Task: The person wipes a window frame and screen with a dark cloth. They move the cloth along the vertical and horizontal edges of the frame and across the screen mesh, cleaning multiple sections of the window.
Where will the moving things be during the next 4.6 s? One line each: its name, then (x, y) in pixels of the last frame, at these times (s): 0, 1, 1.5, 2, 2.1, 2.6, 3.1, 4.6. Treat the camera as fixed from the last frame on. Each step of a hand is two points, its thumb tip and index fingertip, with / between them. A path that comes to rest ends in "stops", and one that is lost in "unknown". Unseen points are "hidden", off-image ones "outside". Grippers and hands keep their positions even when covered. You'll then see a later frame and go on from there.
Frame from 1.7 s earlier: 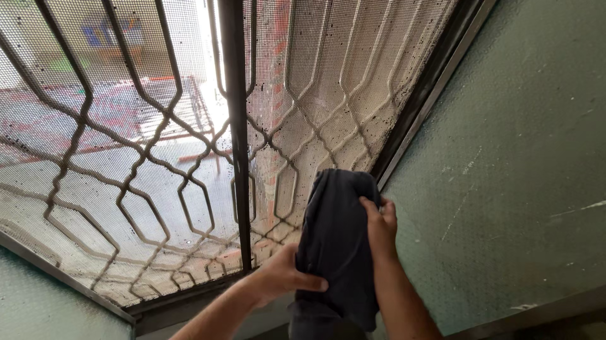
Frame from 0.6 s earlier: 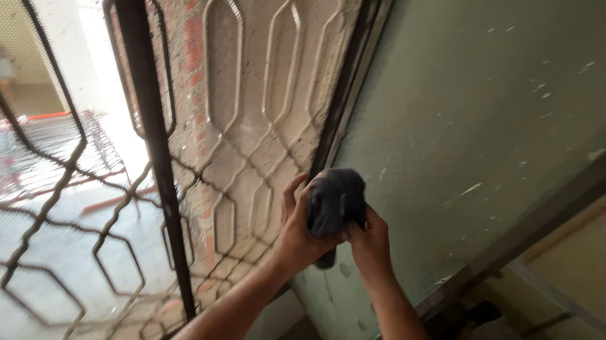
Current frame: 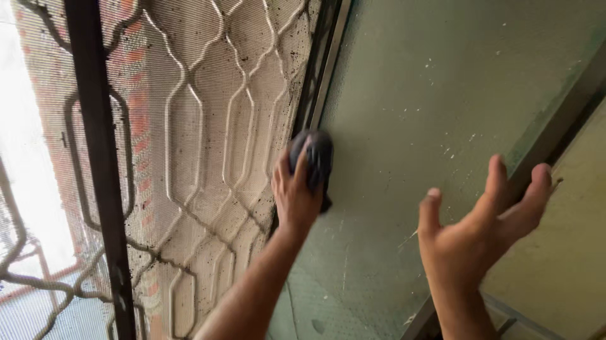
dark cloth: (313, 165) (433, 257) (439, 266) (455, 239) (430, 275) (431, 238) (401, 245) outside
frosted glass window sash: (426, 161) (399, 188) (403, 185) (400, 186) (398, 193) (386, 192) (376, 216) (381, 264)
left hand: (321, 174)/(306, 144) (446, 294)/(475, 262) (455, 298)/(482, 260) (467, 281)/(491, 233) (445, 310)/(468, 259) (446, 276)/(467, 236) (404, 279)/(430, 248) outside
right hand: (439, 189)/(500, 165) (523, 205)/(502, 194) (549, 212)/(503, 200) (519, 214)/(503, 202) (522, 210)/(505, 202) (514, 206)/(492, 207) (457, 271)/(464, 262) (461, 289)/(457, 301)

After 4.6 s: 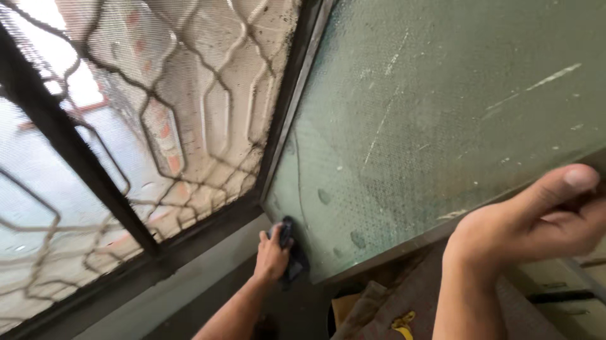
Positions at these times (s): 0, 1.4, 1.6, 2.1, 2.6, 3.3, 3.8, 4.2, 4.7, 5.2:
dark cloth: (290, 250) outside outside hidden hidden hidden hidden hidden outside hidden
right hand: (571, 184)/(539, 200) (120, 91)/outside (100, 15)/outside unknown

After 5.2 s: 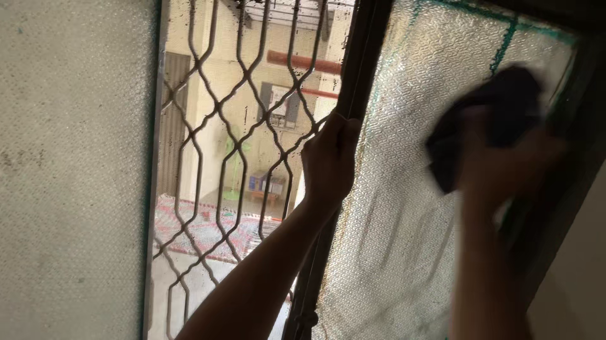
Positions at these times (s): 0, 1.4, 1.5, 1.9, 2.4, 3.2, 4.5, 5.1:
dark cloth: (488, 118) (414, 163) (390, 188) (539, 90) (522, 134) (592, 55) (441, 299) (357, 313)
frosted glass window sash: (426, 189) (452, 188) (439, 183) (424, 182) (420, 184) (428, 157) (388, 248) (398, 248)
left hand: (354, 122)/(352, 132) (355, 123)/(353, 139) (354, 120)/(348, 139) (354, 121)/(347, 141) (353, 122)/(350, 137) (353, 164)/(339, 146) (316, 293)/(316, 281) (301, 306)/(302, 313)
right hand: (458, 127)/(517, 127) (405, 166)/(429, 146) (391, 196)/(403, 162) (545, 97)/(589, 64) (534, 140)/(568, 98) (591, 67)/outside (455, 296)/(481, 277) (363, 327)/(371, 287)

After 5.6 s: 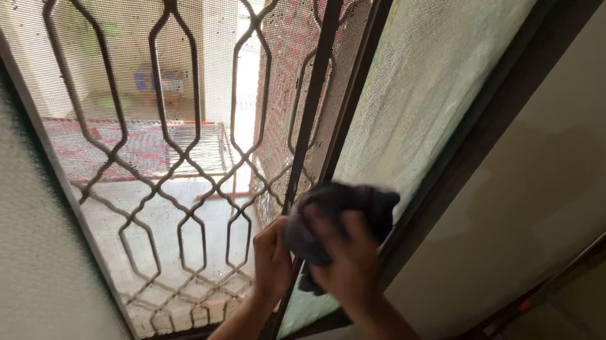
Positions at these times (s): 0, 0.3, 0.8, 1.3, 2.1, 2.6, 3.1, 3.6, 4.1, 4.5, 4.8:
dark cloth: (336, 219) (341, 266) (325, 263) (323, 266) (365, 258) (314, 281) outside outside (352, 334) outside outside
frosted glass window sash: (412, 127) (406, 126) (401, 128) (392, 145) (374, 186) (345, 244) (344, 264) (343, 245) (337, 251) (335, 253) (332, 255)
left hand: (285, 218)/(297, 238) (295, 221)/(302, 233) (299, 227)/(302, 230) (296, 257)/(295, 251) (285, 280)/(284, 278) (282, 292)/(281, 294) (286, 294)/(282, 295) (275, 334)/(269, 334) stops
right hand: (321, 249)/(323, 218) (310, 297)/(319, 274) (322, 267)/(335, 243) (332, 285)/(329, 254) (370, 258)/(379, 246) (303, 286)/(326, 269) outside/(289, 330) outside (348, 334)/(355, 316) (323, 339)/(336, 330) outside/(357, 331)

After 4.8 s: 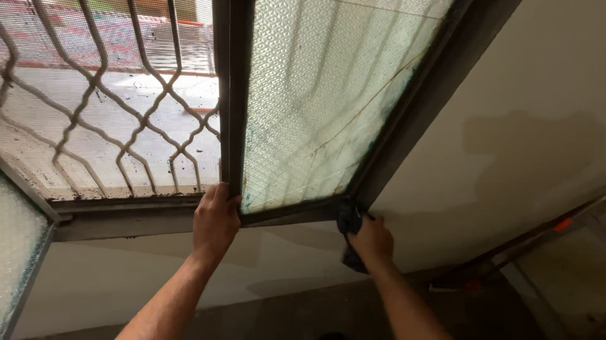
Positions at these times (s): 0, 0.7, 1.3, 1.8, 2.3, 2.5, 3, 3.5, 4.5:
dark cloth: (352, 234) (337, 227) (368, 165) (445, 31) (367, 136) (330, 121) (321, 144) (281, 174) (324, 330)
frosted glass window sash: (327, 90) (334, 75) (338, 75) (325, 81) (335, 71) (347, 60) (345, 65) (350, 69) (486, 172)
left hand: (237, 196)/(228, 194) (237, 198)/(229, 193) (236, 196)/(229, 194) (237, 197)/(229, 192) (238, 196)/(229, 193) (238, 197)/(228, 194) (236, 196)/(227, 194) (234, 197)/(227, 194) (371, 329)/(379, 328)
right hand: (343, 229)/(355, 221) (340, 217)/(354, 208) (360, 164)/(390, 147) (435, 44)/outside (368, 128)/(403, 109) (330, 118)/(358, 98) (322, 147)/(346, 127) (285, 178)/(302, 157) (339, 312)/(352, 296)

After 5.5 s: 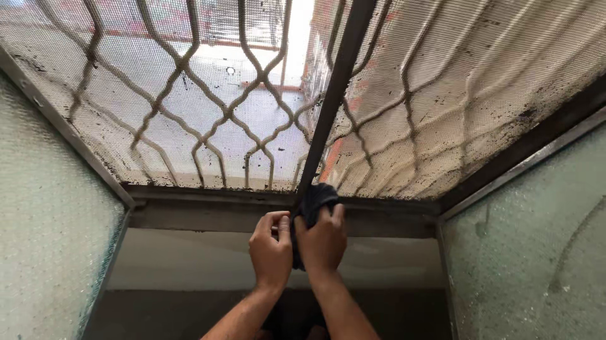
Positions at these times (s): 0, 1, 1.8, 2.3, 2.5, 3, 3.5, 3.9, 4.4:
dark cloth: (314, 212) (278, 233) (223, 211) (182, 228) (218, 219) (135, 211) (69, 187) outside outside
left hand: (284, 216)/(285, 213) (240, 230)/(243, 224) (163, 251)/(164, 231) (150, 268)/(132, 242) (148, 261)/(128, 241) (103, 313)/(76, 280) outside outside outside
right hand: (297, 218)/(318, 212) (264, 227)/(281, 223) (205, 213)/(212, 207) (169, 231)/(178, 207) (206, 225)/(221, 206) (131, 202)/(136, 188) (63, 177)/(73, 168) outside/(38, 296) unknown

